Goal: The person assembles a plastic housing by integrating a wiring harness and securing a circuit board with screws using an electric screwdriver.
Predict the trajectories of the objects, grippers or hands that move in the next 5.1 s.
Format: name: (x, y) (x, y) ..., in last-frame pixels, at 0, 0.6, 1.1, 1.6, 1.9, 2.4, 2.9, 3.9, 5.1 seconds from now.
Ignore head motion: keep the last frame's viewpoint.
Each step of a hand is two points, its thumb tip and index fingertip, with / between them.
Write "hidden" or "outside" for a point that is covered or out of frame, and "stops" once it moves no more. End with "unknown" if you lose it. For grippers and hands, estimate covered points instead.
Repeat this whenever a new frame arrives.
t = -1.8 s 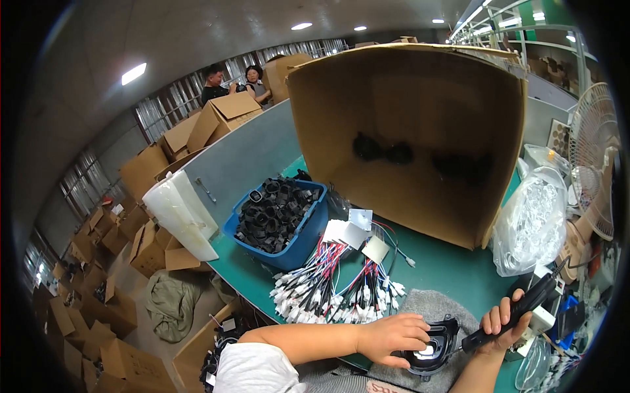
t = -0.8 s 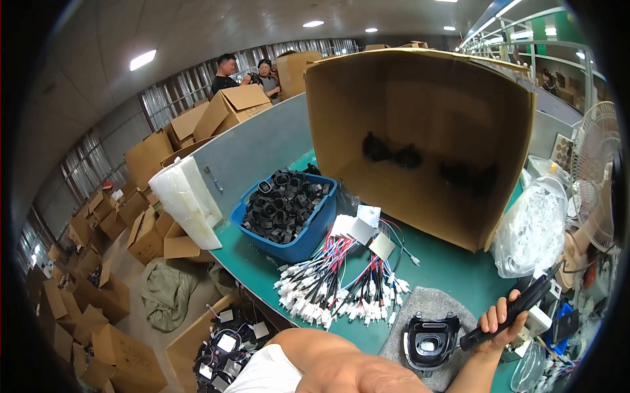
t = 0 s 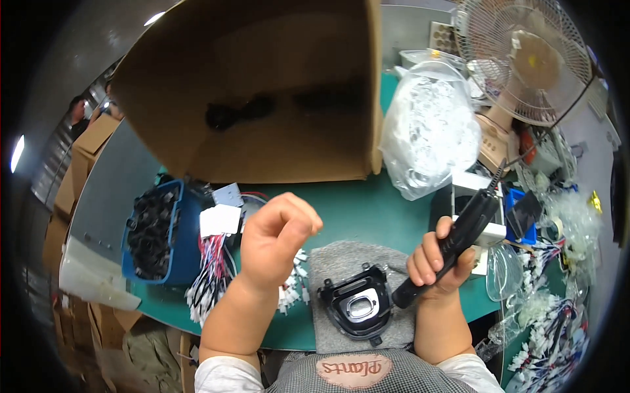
small clear lens: hidden hidden hidden (405, 150) (366, 209) (346, 232) (333, 243) (365, 305) (362, 310)
left hand: (308, 225)/(308, 240) (423, 158)/(423, 155) (426, 151)/(427, 148) (408, 159)/(406, 140) (368, 215)/(370, 196) (345, 241)/(343, 226) (327, 252)/(329, 236) (358, 307)/(355, 306) (333, 323)/(332, 307)
right hand: (475, 254)/(442, 232) (476, 258)/(450, 237) (466, 242)/(444, 226) (470, 239)/(446, 225) (467, 236)/(443, 221) (461, 229)/(439, 215) (468, 239)/(443, 222) (487, 236)/(450, 214) (478, 235)/(455, 214)

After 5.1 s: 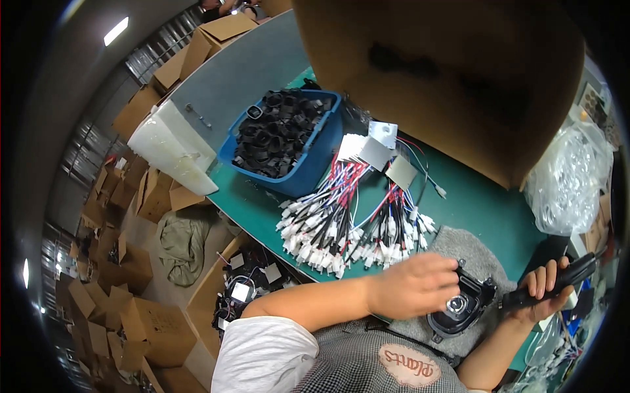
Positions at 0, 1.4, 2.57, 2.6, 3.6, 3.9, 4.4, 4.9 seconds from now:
black electric screwdriver: (549, 283) (546, 290) (550, 284) (550, 282) (550, 285) (551, 282) (559, 303) (560, 368)
small black lens retainer: hidden (331, 121) (455, 304) stops
circuit board with wiring harness: (401, 172) (401, 172) (401, 172) (401, 172) (401, 178) (401, 146) (243, 118) (325, 188)
left hand: (437, 304)/(451, 288) (323, 138)/(325, 133) (435, 309)/(444, 306) (434, 310)/(443, 307) (399, 195)/(406, 165) (401, 166)/(399, 126) (215, 145)/(244, 89) (266, 213)/(342, 158)
right hand: (570, 288)/(564, 261) (565, 292)/(559, 268) (573, 297)/(566, 259) (573, 296)/(566, 259) (568, 291)/(562, 266) (567, 288)/(562, 261) (575, 312)/(574, 283) unknown

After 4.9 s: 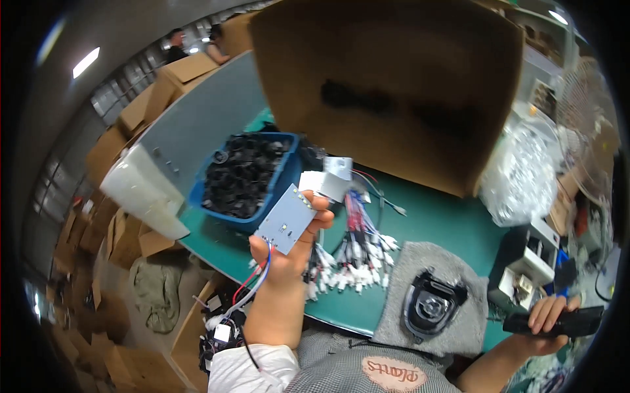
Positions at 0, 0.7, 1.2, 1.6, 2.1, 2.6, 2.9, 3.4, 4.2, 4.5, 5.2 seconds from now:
black electric screwdriver: (553, 322) (561, 307) (559, 283) (560, 301) (561, 300) (562, 290) (542, 302) (517, 302) (499, 314) (503, 313) (564, 293)
circuit board with wiring harness: (285, 220) (386, 267) (394, 268) (403, 275) (405, 277) (407, 278) (426, 292) (434, 298) (436, 299) stops
left hand: (240, 247)/(297, 192) (379, 294)/(383, 245) (389, 296)/(389, 247) (399, 303)/(398, 254) unknown
right hand: (557, 337)/(567, 300) (564, 311)/(571, 291) (550, 284)/(558, 269) (561, 301)/(570, 283) (562, 300)/(571, 282) (556, 290)/(563, 273) (544, 318)/(549, 284) (517, 332)/(524, 287) (466, 333)/(484, 301) (473, 338)/(487, 300) (567, 292)/(573, 275)

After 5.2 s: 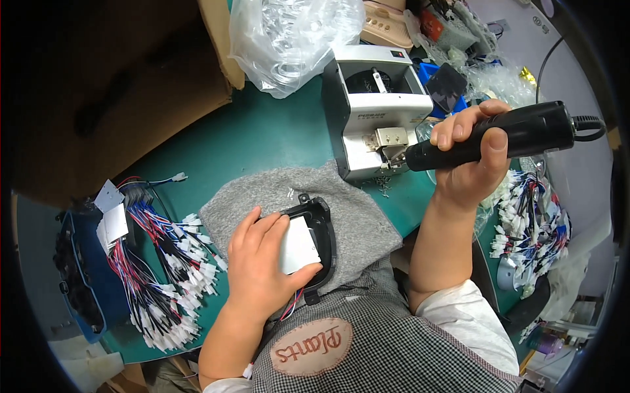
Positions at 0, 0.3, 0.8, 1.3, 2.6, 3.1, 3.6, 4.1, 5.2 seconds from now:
black electric screwdriver: (489, 137) (482, 126) (393, 245) (296, 262) (310, 270) (411, 266) (330, 179) (329, 182) (313, 165)
black plastic lamp housing: (293, 248) (295, 247) (294, 250) (292, 250) (300, 242) (161, 321) outside hidden hidden
black plastic lamp housing: hidden hidden hidden hidden (118, 57) (118, 57) (118, 57) (118, 57) (205, 31)
circuit board with wiring harness: (296, 246) (297, 245) (295, 245) (293, 243) (298, 240) (159, 314) hidden hidden hidden
left hand: (312, 267)/(285, 223) (309, 267)/(284, 222) (293, 274)/(267, 223) (291, 273)/(269, 228) (305, 265)/(278, 224) (189, 335)/(144, 321) outside outside (222, 44)/(212, 34)
right hand: (498, 138)/(486, 101) (485, 129)/(473, 97) (454, 311)/(409, 196) (328, 324)/(288, 222) (297, 309)/(290, 232) (473, 297)/(424, 197) (377, 170)/(327, 130) (344, 171)/(313, 142) (301, 178)/(296, 160)

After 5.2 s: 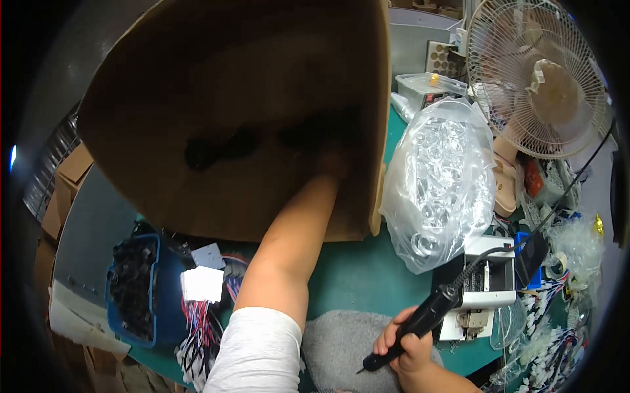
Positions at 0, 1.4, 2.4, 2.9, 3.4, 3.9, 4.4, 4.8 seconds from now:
black electric screwdriver: (413, 328) (447, 343) (438, 342) (451, 344) (451, 348) (448, 345) (437, 329) (438, 324)
black plastic lamp housing: (335, 133) (357, 366) stops
clear plastic bag of lenses: (439, 185) (439, 185) (439, 185) (465, 165) (454, 181) (435, 167) stops
left hand: (348, 153)/(340, 138) (353, 360)/(370, 344) (412, 271)/(414, 258) (483, 163)/(486, 158) (414, 260)/(420, 257) (441, 193)/(441, 177) (431, 191)/(428, 187) (415, 229)/(399, 226)
right hand: (403, 338)/(400, 317) (472, 350)/(437, 336) (461, 352)/(431, 331) (462, 359)/(438, 335) (455, 372)/(424, 352) (461, 360)/(431, 339) (459, 336)/(429, 316) (456, 324)/(429, 306)

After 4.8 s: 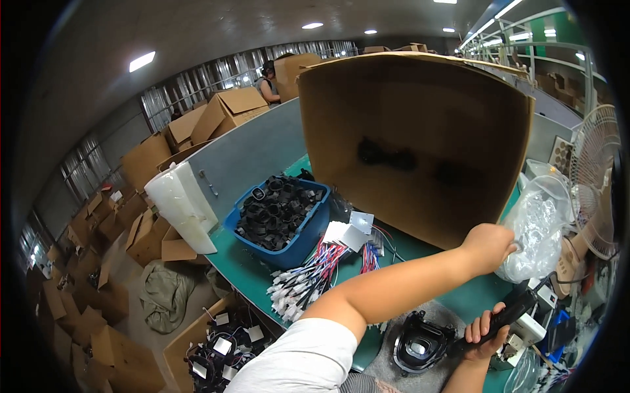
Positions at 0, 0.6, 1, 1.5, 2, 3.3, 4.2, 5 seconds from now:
black electric screwdriver: (497, 323) (483, 326) (479, 324) (487, 322) (495, 323) (493, 328) (497, 321) (500, 321)
small clear lens: (516, 247) (466, 296) (462, 310) (475, 312) hidden (485, 315) (484, 316) hidden
left hand: (511, 250)/(503, 247) (463, 297)/(458, 292) (453, 310)/(457, 299) (366, 276)/(345, 282) (209, 137)/(241, 143) (306, 246)/(289, 255) (209, 127)/(234, 140) (233, 116)/(256, 131)
right hand: (508, 326)/(497, 309) (493, 328)/(477, 304) (489, 324)/(474, 303) (501, 332)/(479, 302) (509, 337)/(489, 308) stops

